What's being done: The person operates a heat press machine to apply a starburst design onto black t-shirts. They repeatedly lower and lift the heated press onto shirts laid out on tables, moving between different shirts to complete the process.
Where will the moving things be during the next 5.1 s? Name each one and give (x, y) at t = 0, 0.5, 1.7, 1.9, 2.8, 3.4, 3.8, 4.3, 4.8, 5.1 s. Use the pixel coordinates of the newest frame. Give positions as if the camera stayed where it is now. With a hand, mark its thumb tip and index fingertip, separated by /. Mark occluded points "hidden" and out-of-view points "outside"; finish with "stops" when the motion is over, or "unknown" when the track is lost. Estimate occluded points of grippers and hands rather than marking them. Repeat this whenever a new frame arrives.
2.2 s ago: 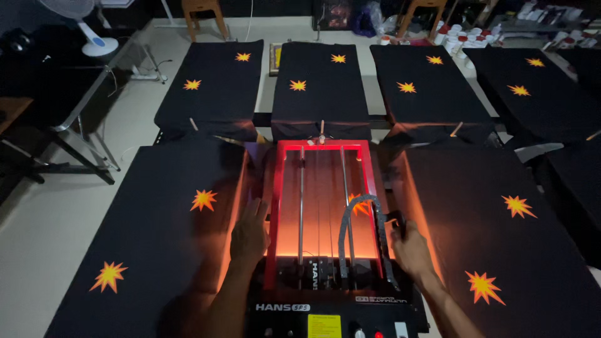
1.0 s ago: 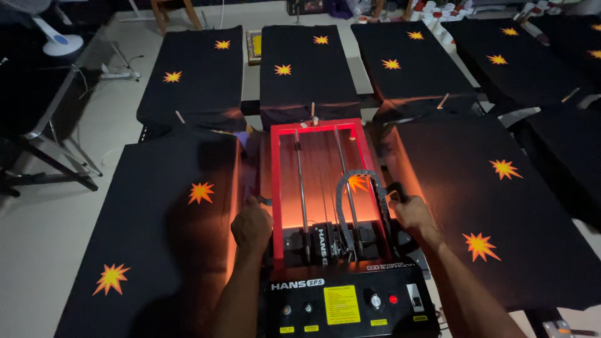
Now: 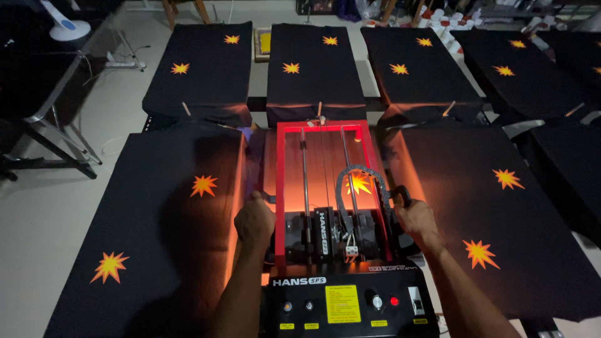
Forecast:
right hand: (398, 203)/(404, 214) (393, 206)/(399, 214) (401, 208)/(416, 191) (401, 210)/(413, 194) (399, 208)/(406, 208) (399, 208)/(404, 208) (398, 208)/(401, 208) stops

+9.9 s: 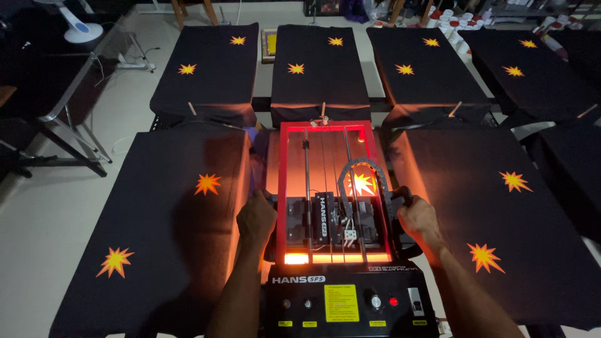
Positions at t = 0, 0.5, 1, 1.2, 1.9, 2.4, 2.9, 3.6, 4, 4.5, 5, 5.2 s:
right hand: (402, 208)/(407, 207) (402, 207)/(412, 201) (398, 207)/(403, 205) (402, 204)/(404, 204) (407, 198)/(416, 195) (413, 195)/(420, 194) (415, 199)/(419, 197) stops

